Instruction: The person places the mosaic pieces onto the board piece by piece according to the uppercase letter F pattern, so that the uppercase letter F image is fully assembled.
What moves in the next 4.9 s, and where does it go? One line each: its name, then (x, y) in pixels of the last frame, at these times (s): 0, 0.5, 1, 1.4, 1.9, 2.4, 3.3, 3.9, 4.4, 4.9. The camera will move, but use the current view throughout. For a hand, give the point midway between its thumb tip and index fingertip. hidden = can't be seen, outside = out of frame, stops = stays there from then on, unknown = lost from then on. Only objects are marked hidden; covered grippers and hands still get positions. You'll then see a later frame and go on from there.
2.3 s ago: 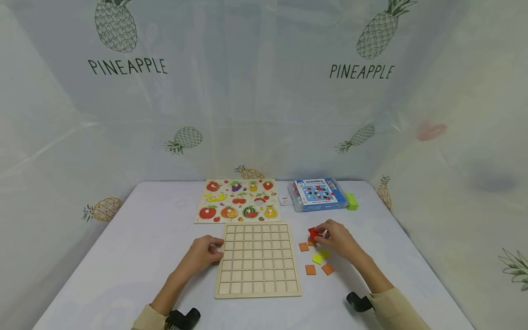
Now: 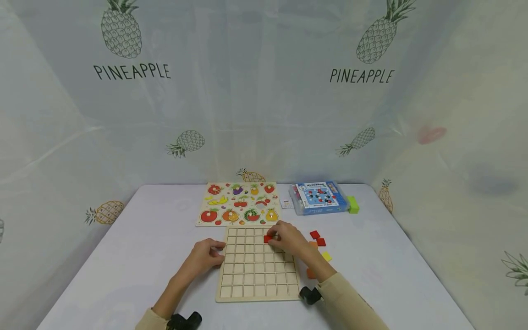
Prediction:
red square tile: (321, 242) (321, 242) (321, 242) (320, 242) (321, 242) (321, 240) (284, 238) (261, 239) stops
right hand: (269, 242) (296, 238) (321, 243) (321, 246) (323, 245) (324, 244) (286, 241) (261, 242) stops

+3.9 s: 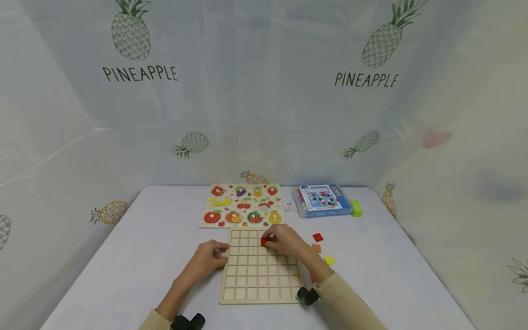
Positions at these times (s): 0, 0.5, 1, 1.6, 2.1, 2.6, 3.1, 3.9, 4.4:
red square tile: (318, 237) (318, 237) (318, 237) (318, 237) (318, 237) (319, 238) (319, 238) (309, 236) (285, 236)
right hand: (265, 244) (261, 244) (261, 244) (292, 241) (318, 241) (319, 244) (320, 244) (309, 240) (285, 241)

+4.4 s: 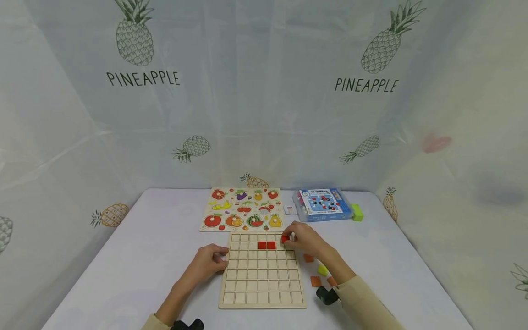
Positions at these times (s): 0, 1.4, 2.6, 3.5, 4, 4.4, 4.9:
red square tile: (285, 239) (253, 245) stops
right hand: (285, 244) (251, 249) (260, 248) (318, 254) (321, 257) stops

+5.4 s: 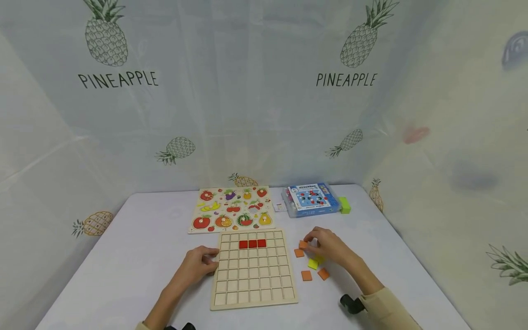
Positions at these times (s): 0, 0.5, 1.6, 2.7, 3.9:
orange square tile: (304, 245) (293, 245) (249, 252) (243, 253) (244, 253)
right hand: (307, 249) (296, 249) (250, 255) (245, 256) (302, 255)

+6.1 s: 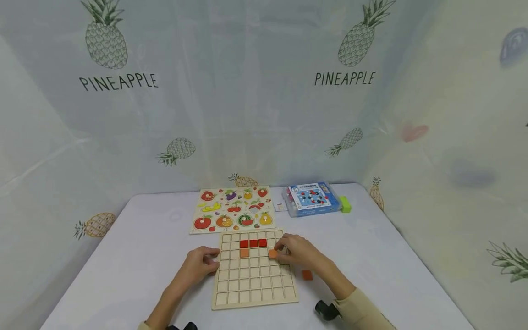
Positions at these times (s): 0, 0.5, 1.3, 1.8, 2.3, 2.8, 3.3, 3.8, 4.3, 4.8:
orange square tile: (273, 254) (251, 261) (244, 262) stops
right hand: (276, 259) (253, 264) (247, 266) (247, 266) (261, 261) (301, 261) (309, 274) (309, 279) stops

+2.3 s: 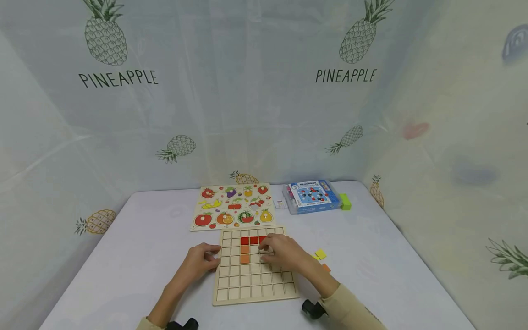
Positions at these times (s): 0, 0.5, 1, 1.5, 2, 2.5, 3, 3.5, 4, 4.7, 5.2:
orange square tile: (308, 271) (308, 271) (307, 271) (308, 271) (307, 271) (308, 271) (304, 263) (288, 261) (274, 262) (248, 268) (246, 268)
right hand: (261, 258) (302, 259) (309, 271) (309, 276) (310, 277) (311, 277) (307, 268) (290, 266) (273, 268) (247, 272) (245, 272)

